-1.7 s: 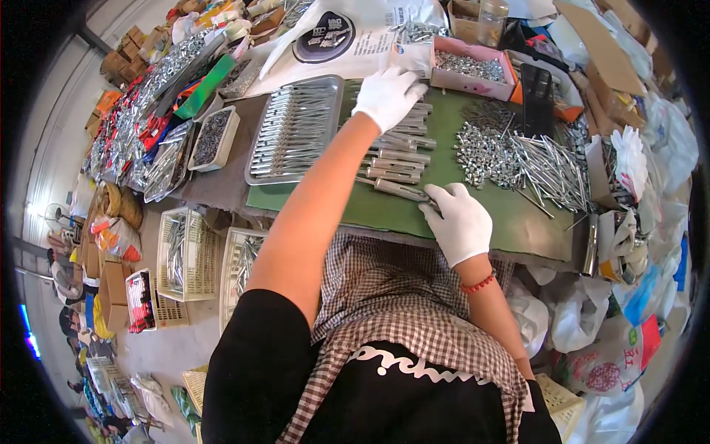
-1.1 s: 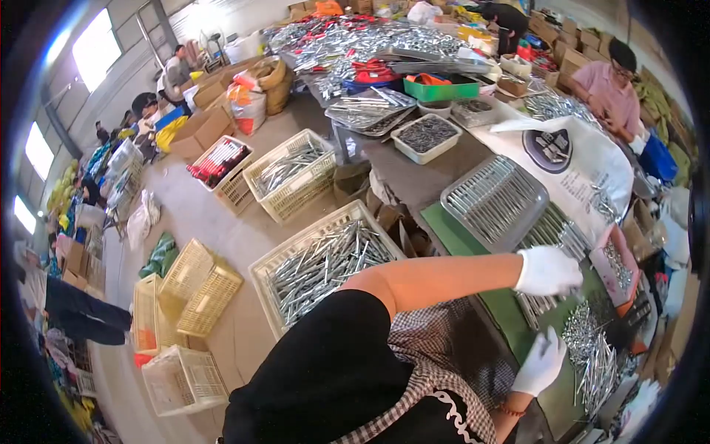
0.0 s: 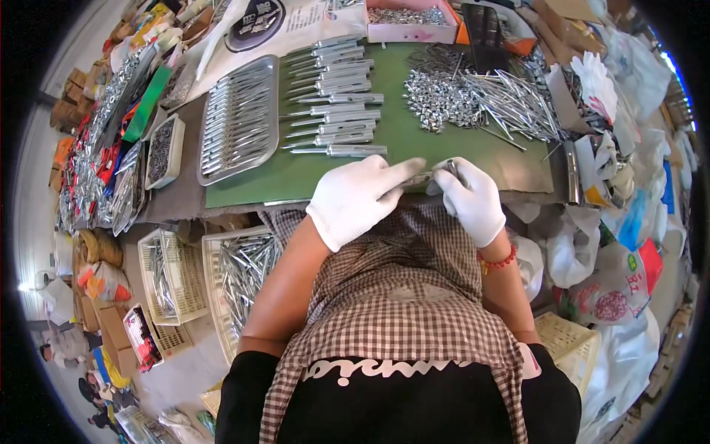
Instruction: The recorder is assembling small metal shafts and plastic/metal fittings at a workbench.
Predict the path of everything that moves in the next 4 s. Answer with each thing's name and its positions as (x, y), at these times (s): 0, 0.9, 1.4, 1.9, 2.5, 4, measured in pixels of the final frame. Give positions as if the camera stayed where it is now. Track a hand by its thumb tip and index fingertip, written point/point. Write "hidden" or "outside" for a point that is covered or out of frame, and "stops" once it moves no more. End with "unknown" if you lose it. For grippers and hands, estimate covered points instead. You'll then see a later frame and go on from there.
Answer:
small dark metal hand tool: (454, 170) (430, 82) (438, 169) (447, 133) (458, 142) (456, 142)
left hand: (394, 190)/(409, 163) (402, 183)/(412, 171) (401, 183)/(410, 171) (401, 183)/(409, 172) (400, 183)/(409, 173) (412, 184)/(414, 176)
right hand: (438, 172)/(433, 175) (429, 88)/(436, 86) (427, 169)/(429, 161) (441, 138)/(445, 134) (457, 147)/(460, 140) (466, 120)/(442, 150)

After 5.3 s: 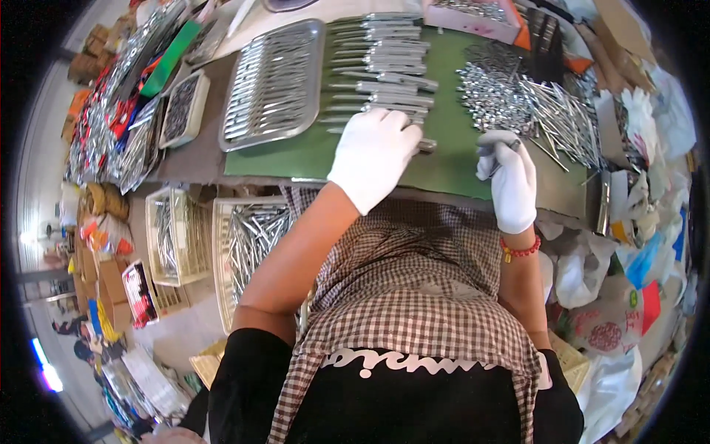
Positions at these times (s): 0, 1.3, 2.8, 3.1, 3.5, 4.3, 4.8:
silver metal tube with thin shaft: (390, 140) (432, 166) (443, 177) stops
small dark metal hand tool: (501, 145) (487, 131) (503, 135) (502, 138) (486, 179) (490, 169) (500, 156)
left hand: (412, 152)/(413, 137) (432, 172)/(446, 159) (445, 183)/(455, 173) stops
right hand: (499, 147)/(483, 142) (482, 136)/(483, 132) (497, 139)/(502, 135) (496, 141)/(499, 135) (479, 180)/(480, 172) (482, 171)/(488, 158) (514, 132)/(487, 160)

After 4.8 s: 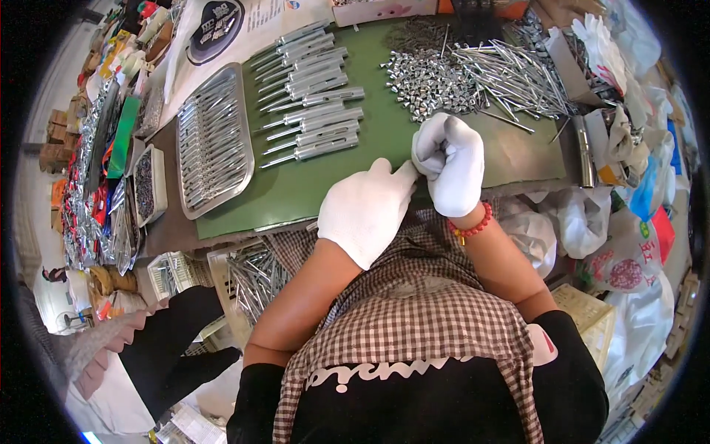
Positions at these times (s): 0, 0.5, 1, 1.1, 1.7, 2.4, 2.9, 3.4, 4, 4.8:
silver metal tube with thin shaft: (387, 184) (310, 228) hidden hidden hidden hidden hidden hidden hidden hidden
silver metal tube with thin shaft: (316, 150) (316, 150) (316, 150) (306, 152) (307, 174) (379, 180) (383, 184) stops
small dark metal hand tool: (444, 145) (436, 136) (429, 128) (428, 127) (445, 150) (440, 156) (442, 157) (425, 55) (426, 172) (443, 143)
left hand: (401, 190)/(400, 176) (333, 227)/(321, 220) (317, 196)/(310, 182) (334, 164)/(327, 152) (328, 178)/(326, 161) (386, 188)/(394, 162) (389, 186)/(401, 167) (389, 185)/(395, 172) stops
right hand: (450, 115)/(431, 155) (494, 91)/(469, 123) (443, 108)/(425, 127) (435, 121)/(420, 128) (434, 154)/(409, 145) (426, 164)/(427, 165) (432, 160)/(433, 161) (433, 53)/(430, 48) (420, 177)/(418, 163) (439, 149)/(432, 140)

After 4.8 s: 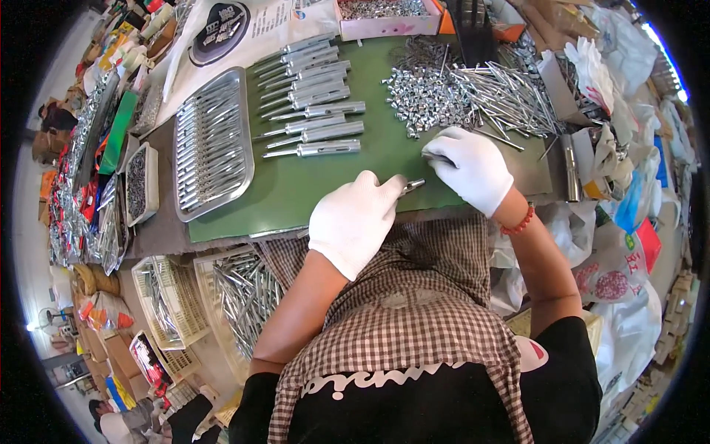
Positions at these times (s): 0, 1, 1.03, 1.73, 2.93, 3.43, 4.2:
silver metal tube with thin shaft: (384, 196) (379, 199) (379, 198) (362, 195) hidden hidden hidden
silver metal tube with thin shaft: (318, 149) (318, 149) (318, 149) (318, 149) (327, 168) (382, 187) (389, 193)
small dark metal hand tool: (439, 158) (436, 151) (437, 150) (457, 144) (441, 159) (441, 161) (425, 72)
left hand: (387, 200)/(395, 187) (391, 201)/(394, 184) (393, 200)/(395, 183) (393, 191)/(385, 190) (354, 176)/(357, 157) (390, 196)/(395, 172) (390, 194)/(399, 183)
right hand: (435, 163)/(429, 154) (432, 147)/(423, 155) (440, 134)/(426, 153) (473, 116)/(445, 150) (436, 158)/(416, 148) (432, 164)/(420, 175) (423, 78)/(422, 73)

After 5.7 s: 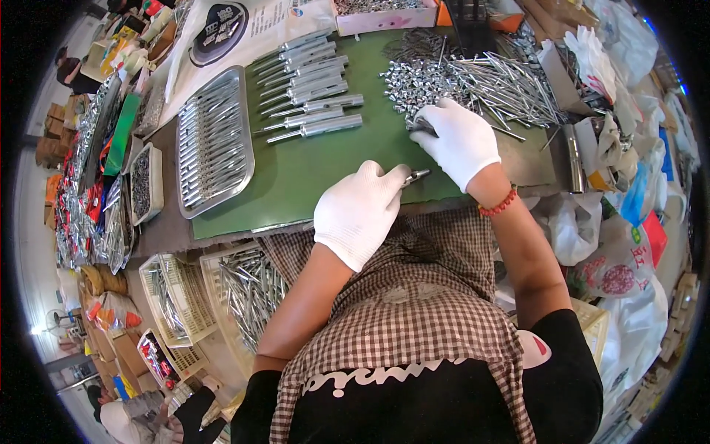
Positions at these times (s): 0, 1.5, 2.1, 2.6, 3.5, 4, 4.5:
silver metal tube with thin shaft: (387, 189) (389, 189) (374, 200) (266, 273) hidden hidden hidden
silver metal tube with thin shaft: (322, 128) (322, 128) (322, 128) (322, 128) (326, 146) (384, 173) (387, 179)
small dark metal hand tool: (424, 127) (434, 175) (441, 146) (466, 135) (436, 141) (443, 148) (448, 159)
left hand: (393, 190)/(399, 178) (397, 192)/(404, 174) (401, 190)/(397, 184) (287, 262)/(279, 260) (343, 145)/(332, 135) (392, 182)/(391, 162) (387, 186)/(404, 164)
right hand: (418, 133)/(425, 124) (426, 178)/(428, 170) (449, 127)/(423, 162) (483, 104)/(463, 139) (428, 147)/(408, 147) (435, 150)/(415, 151) (430, 167)/(434, 169)

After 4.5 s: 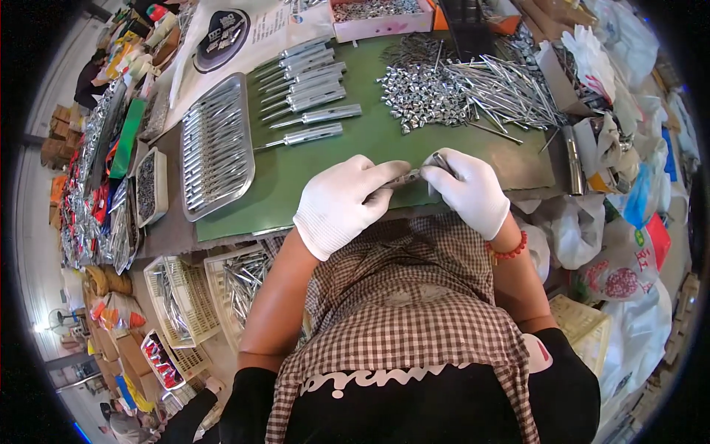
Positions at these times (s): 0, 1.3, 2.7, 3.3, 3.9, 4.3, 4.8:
silver metal tube with thin shaft: (383, 184) (397, 180) (397, 188) stops
small dark metal hand tool: (444, 163) (453, 134) (473, 126) (469, 124) (460, 123) (451, 130) (463, 150)
left hand: (383, 191)/(400, 169) (413, 179)/(422, 164) (402, 188)/(408, 175) stops
right hand: (425, 172)/(430, 174) (436, 143)/(441, 140) (461, 130)/(462, 125) (464, 132)/(471, 124) (456, 130)/(462, 120) (457, 139)/(458, 128) (455, 152)/(459, 143)

